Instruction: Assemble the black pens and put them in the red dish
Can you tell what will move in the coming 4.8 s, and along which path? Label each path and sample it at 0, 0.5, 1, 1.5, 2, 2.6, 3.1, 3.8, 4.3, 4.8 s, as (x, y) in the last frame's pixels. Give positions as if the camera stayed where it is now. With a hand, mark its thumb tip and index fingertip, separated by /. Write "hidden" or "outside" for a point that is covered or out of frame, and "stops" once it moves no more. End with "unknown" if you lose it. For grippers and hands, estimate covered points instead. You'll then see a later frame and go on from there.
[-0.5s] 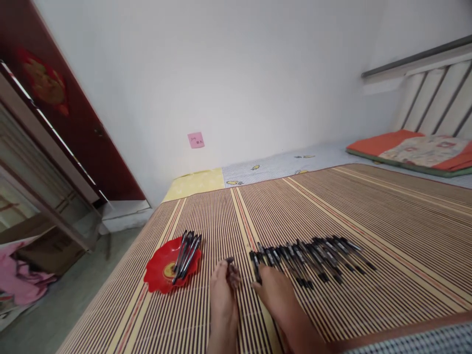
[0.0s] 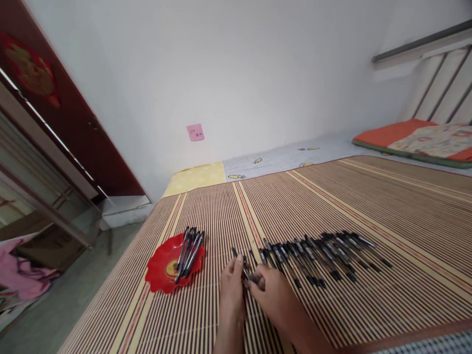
black pen barrel: (240, 265) (223, 264) (224, 262) (235, 265) (237, 266) (249, 265) (255, 263) (249, 273) (240, 273) (238, 273)
thin pen refill with black tip: hidden (255, 261) (235, 247) (248, 247) (252, 250) (270, 233) (275, 235) (251, 249) hidden hidden
left hand: (244, 255)/(245, 266) (231, 251)/(229, 258) (236, 253)/(234, 252) (248, 260)/(247, 258) (255, 265)/(249, 264) (253, 258)/(257, 252) (261, 263)/(264, 254) (252, 261)/(258, 264) (242, 257)/(246, 259) (241, 256)/(243, 258)
right hand: (253, 282)/(253, 288) (268, 274)/(265, 274) (239, 262)/(240, 269) (255, 235)/(249, 233) (252, 239)/(252, 240) (286, 219)/(286, 222) (287, 219)/(287, 220) (253, 244)/(248, 248) (264, 233)/(250, 245) (267, 231)/(247, 242)

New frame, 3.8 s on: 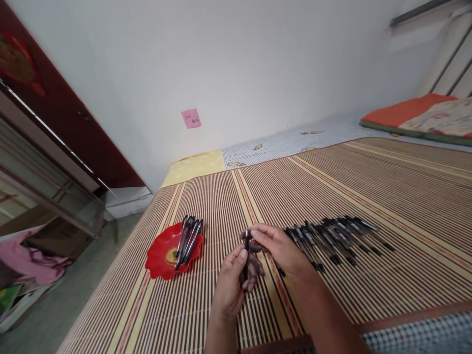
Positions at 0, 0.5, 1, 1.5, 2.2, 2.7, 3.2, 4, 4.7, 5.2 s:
black pen barrel: (245, 261) (237, 260) (234, 260) (245, 265) (240, 258) (231, 253) (231, 254) (241, 254) stops
clear and black pen cap: hidden hidden hidden hidden hidden (262, 243) (253, 251) (259, 222) (253, 230) (251, 233)
left hand: (248, 248)/(255, 251) (239, 244)/(243, 247) (237, 244)/(240, 246) (251, 251)/(256, 256) (249, 250)/(250, 242) (229, 243)/(233, 247) (229, 243)/(231, 247) (248, 249)/(246, 255) (247, 249)/(248, 251) (248, 251)/(247, 249)
right hand: (250, 232)/(245, 235) (260, 220)/(246, 233) (264, 219)/(243, 230) (246, 239)/(246, 238) (244, 234)/(250, 239) (263, 233)/(261, 238) (260, 251)/(252, 248) (260, 218)/(261, 217) (252, 227)/(252, 225) (251, 230)/(249, 227)

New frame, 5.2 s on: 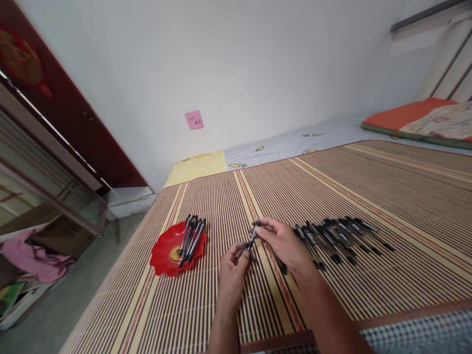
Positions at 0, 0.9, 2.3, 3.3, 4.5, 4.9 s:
black pen barrel: (246, 250) hidden (179, 233) stops
black pen barrel: hidden hidden hidden (280, 255) (261, 247) (226, 250)
right hand: (254, 228)/(252, 225) (259, 226)/(258, 226) (260, 227)/(259, 228) (322, 203)/(318, 209) (268, 250)/(269, 254) (250, 243)/(248, 245)

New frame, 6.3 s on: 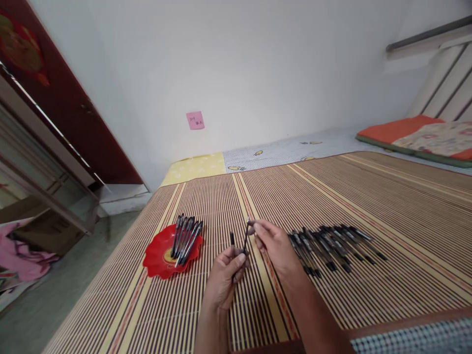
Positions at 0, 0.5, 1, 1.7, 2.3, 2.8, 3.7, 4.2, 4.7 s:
black pen barrel: (233, 254) (238, 254) (248, 256) (248, 257) (249, 257) (246, 261) stops
thin pen refill with black tip: (246, 238) (253, 241) (271, 222) (272, 225) (271, 228) (249, 239) hidden hidden hidden
left hand: (247, 254)/(243, 257) (251, 253)/(249, 255) (249, 247)/(253, 262) (251, 250)/(257, 255) (253, 253)/(258, 248) (247, 250)/(252, 252) stops
right hand: (253, 225)/(249, 226) (257, 223)/(255, 224) (290, 208)/(287, 211) (289, 208)/(285, 210) (281, 212)/(275, 209) (250, 237)/(247, 239) (251, 238)/(243, 233) stops

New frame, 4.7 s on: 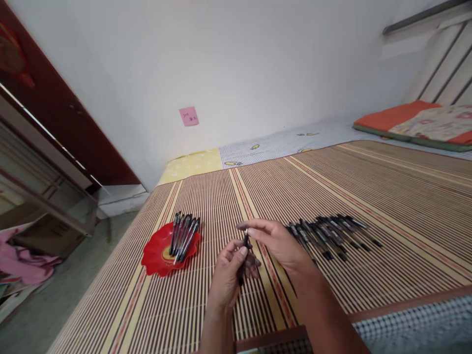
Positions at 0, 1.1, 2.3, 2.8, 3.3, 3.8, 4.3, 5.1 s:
black pen barrel: (243, 258) (234, 254) (237, 253) (238, 249) (242, 245) (246, 240) (174, 227) (175, 234)
clear and black pen cap: hidden (267, 232) (255, 214) (241, 230) (244, 230) (247, 223) hidden hidden
left hand: (248, 247)/(246, 247) (239, 241)/(235, 243) (242, 243)/(242, 245) (242, 243)/(241, 242) (249, 247)/(244, 244) (250, 259)/(250, 266) (184, 243)/(181, 239) (181, 240)/(179, 247)
right hand: (247, 229)/(241, 227) (272, 224)/(264, 222) (252, 218)/(254, 214) (240, 235)/(240, 232) (241, 235)/(244, 234) (244, 229)/(247, 228) (248, 227)/(248, 226) (258, 218)/(256, 219)

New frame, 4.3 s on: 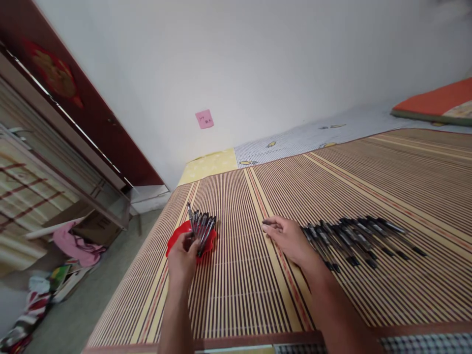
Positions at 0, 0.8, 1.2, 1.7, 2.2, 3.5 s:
black pen barrel: hidden hidden (290, 247) (290, 247) (290, 247) (280, 243)
left hand: (202, 238)/(199, 234) (199, 235)/(197, 241) (224, 230)/(237, 228) (211, 234)/(234, 223) (207, 236)/(231, 223) (231, 233)/(244, 231)
right hand: (262, 226)/(262, 225) (272, 217)/(270, 219) (307, 200)/(295, 204) (335, 201)/(299, 200) (339, 203)/(295, 199) (289, 254)/(290, 254)

